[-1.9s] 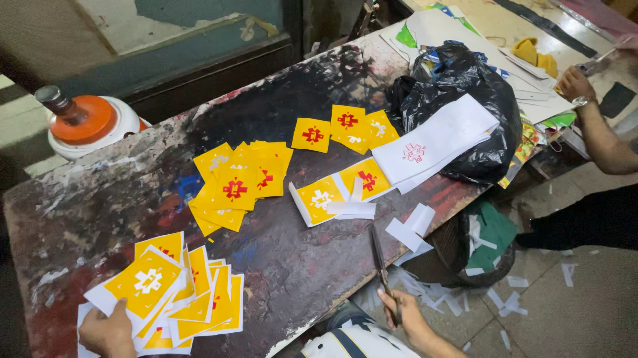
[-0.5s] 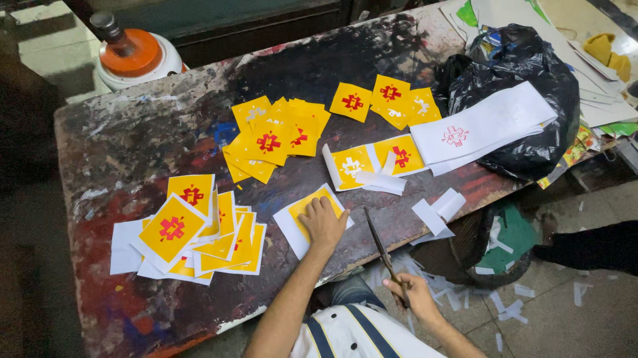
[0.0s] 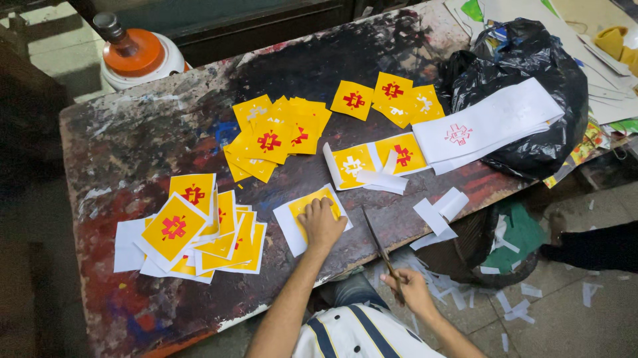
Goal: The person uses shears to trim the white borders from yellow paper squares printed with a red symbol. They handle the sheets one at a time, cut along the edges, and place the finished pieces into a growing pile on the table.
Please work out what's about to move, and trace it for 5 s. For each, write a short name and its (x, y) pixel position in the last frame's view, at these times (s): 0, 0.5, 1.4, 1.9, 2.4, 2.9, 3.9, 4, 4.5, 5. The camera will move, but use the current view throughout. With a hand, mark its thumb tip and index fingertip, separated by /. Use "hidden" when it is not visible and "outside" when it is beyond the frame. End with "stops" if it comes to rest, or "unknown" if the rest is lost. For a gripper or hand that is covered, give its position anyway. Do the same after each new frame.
large metal shears: (387, 261) (378, 227) (379, 273) (362, 254) (360, 256) (344, 235) (360, 215) (359, 212) (343, 220) (343, 220)
yellow paper square with white symbol: (312, 217) (311, 216) (309, 216) (308, 215) (308, 216) (305, 215) (294, 216) (293, 216) (285, 231) (285, 231)
left hand: (341, 218)/(329, 203) (345, 216)/(328, 202) (332, 211)/(328, 211) (329, 213)/(325, 203) (326, 214)/(317, 194) (326, 215)/(313, 191) (313, 237)/(319, 222) (314, 241)/(318, 225) (288, 233)/(282, 208) (220, 309)/(187, 242)
right hand: (384, 277)/(392, 289) (380, 249)/(394, 254) (386, 291)/(395, 308) (363, 262)/(374, 278) (357, 265)/(371, 280) (342, 246)/(357, 264) (367, 241)/(375, 236) (367, 240)/(372, 227) (364, 226)/(367, 203) (434, 191)/(419, 140)

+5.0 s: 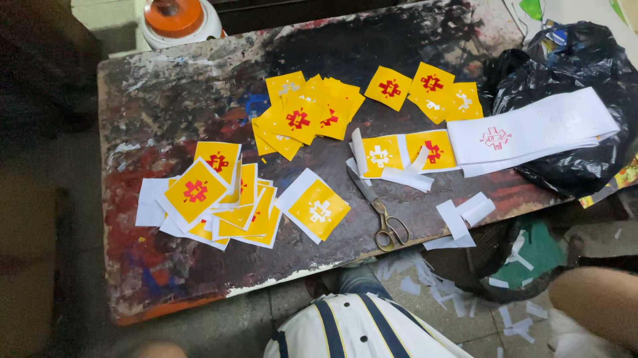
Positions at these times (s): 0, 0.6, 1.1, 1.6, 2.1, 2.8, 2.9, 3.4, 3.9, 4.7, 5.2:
large metal shears: (377, 205) (377, 205) (377, 205) (377, 205) (381, 206) (381, 251) (386, 253) (392, 269) (371, 250) (362, 244) (356, 224)
left hand: (279, 274)/(252, 203) (264, 292)/(244, 244) (270, 310)/(253, 282) (309, 235)/(302, 227) (342, 196)/(317, 190) (329, 196)/(320, 192) (329, 194)/(324, 189) (344, 214)/(337, 214) (342, 218)/(336, 218) stops
right hand: (512, 190)/(500, 134) (536, 220)/(523, 168) (469, 218)/(473, 191) (413, 245)/(414, 235) (388, 237)/(393, 224) (381, 278)/(388, 275) (384, 279)/(391, 278) (404, 281)/(408, 300) (373, 260)/(381, 276) (362, 257)/(376, 272) (357, 228)/(364, 248)

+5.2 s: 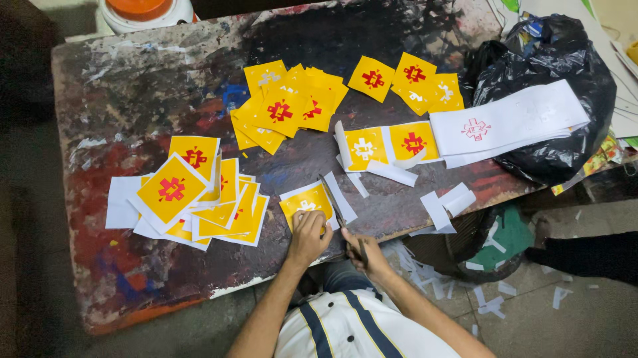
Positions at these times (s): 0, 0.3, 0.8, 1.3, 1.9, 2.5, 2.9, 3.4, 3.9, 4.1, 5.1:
large metal shears: (344, 227) (342, 228) (366, 247) (370, 265) (351, 261) (345, 257) (343, 255) (339, 245) (333, 229) (336, 227) (361, 255)
left hand: (329, 224)/(325, 221) (328, 224)/(323, 222) (335, 215)/(319, 203) (323, 214)/(318, 214) (319, 218)/(315, 212) (317, 220)/(309, 204) (317, 221)/(309, 203) (318, 221)/(309, 202) (317, 222)/(311, 205) (316, 224)/(316, 209) (320, 216)/(313, 216)
right hand: (346, 230)/(353, 250) (340, 235)/(351, 250) (371, 256)/(378, 275) (373, 274)/(380, 291) (355, 278)/(365, 295) (344, 269)/(356, 285) (343, 267)/(355, 284) (336, 252)/(349, 267) (332, 240)/(344, 257) (337, 241)/(348, 257) (365, 268)/(376, 284)

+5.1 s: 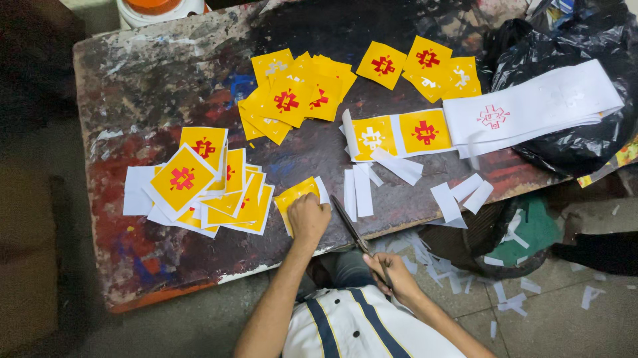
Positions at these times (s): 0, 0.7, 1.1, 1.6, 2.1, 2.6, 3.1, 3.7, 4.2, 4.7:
large metal shears: (362, 244) (347, 246) (341, 244) (338, 230) (348, 225) (379, 234) (373, 238) stops
yellow paper square with white symbol: (301, 204) (299, 203) (299, 203) (299, 203) (299, 203) (311, 213) (310, 199) (309, 195) stops
left hand: (323, 204)/(316, 203) (319, 207)/(318, 207) (318, 207)/(318, 207) (318, 207)/(318, 207) (320, 208)/(317, 209) (312, 241)/(317, 234) (323, 223)/(312, 196) (337, 198)/(312, 186) (332, 196)/(314, 194) (323, 190)/(318, 188)
right hand: (367, 256)/(378, 273) (347, 254)/(359, 272) (340, 252)/(354, 269) (337, 240)/(352, 255) (353, 238)/(362, 254) (384, 244)/(389, 263) (377, 248)/(386, 263) (374, 248)/(383, 263) stops

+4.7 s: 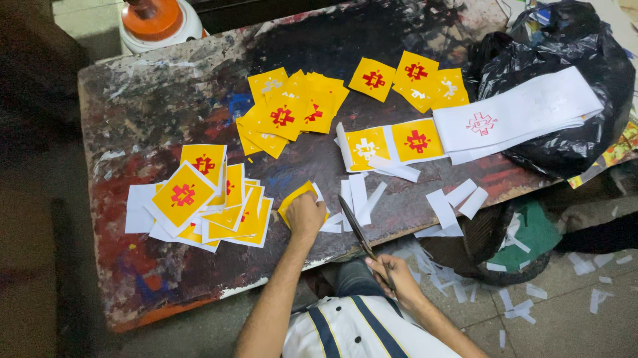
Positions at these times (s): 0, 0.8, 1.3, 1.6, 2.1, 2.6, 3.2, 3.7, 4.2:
large metal shears: (368, 251) (347, 241) (340, 229) (338, 225) (335, 213) (334, 210) (380, 229) (393, 244) (406, 247)
yellow paper square with white symbol: (302, 205) (301, 193) (298, 192) (298, 191) (297, 193) (296, 192) (302, 165) (304, 165) (308, 164)
left hand: (319, 201)/(314, 199) (315, 195)/(317, 193) (315, 195)/(316, 192) (315, 195)/(316, 192) (316, 195)/(316, 192) (315, 195)/(315, 191) (310, 186)/(308, 178) (272, 202)/(266, 192) (307, 177)/(291, 159)
right hand: (368, 259)/(378, 275) (348, 249)/(358, 267) (339, 235)/(352, 251) (339, 236)/(353, 251) (335, 221)/(349, 239) (336, 223)/(351, 236) (380, 243)/(389, 257) (392, 265)/(397, 280) (403, 264)/(406, 279)

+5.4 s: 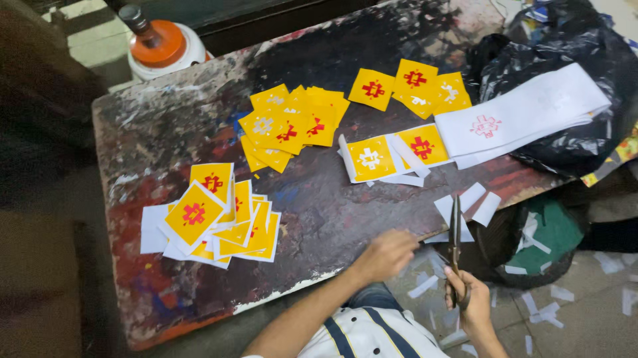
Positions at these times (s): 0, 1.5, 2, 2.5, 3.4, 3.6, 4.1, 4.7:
large metal shears: (455, 255) (418, 245) (410, 250) (405, 253) (394, 266) (387, 269) (396, 273) (374, 255)
yellow paper square with red symbol: (193, 214) (302, 208) (335, 221) (337, 211) (333, 213) stops
left hand: (407, 255)/(412, 243) (297, 200)/(292, 190) (335, 231)/(322, 203) (352, 223)/(338, 209) (350, 212)/(347, 203) (346, 214)/(342, 196) (340, 209)/(338, 202) (340, 210)/(336, 200)
right hand: (448, 271)/(448, 284) (415, 265)/(420, 281) (408, 269)/(415, 285) (403, 272)/(412, 287) (394, 284)/(404, 295) (385, 280)/(397, 293) (401, 287)/(411, 306) (371, 259)/(383, 277)

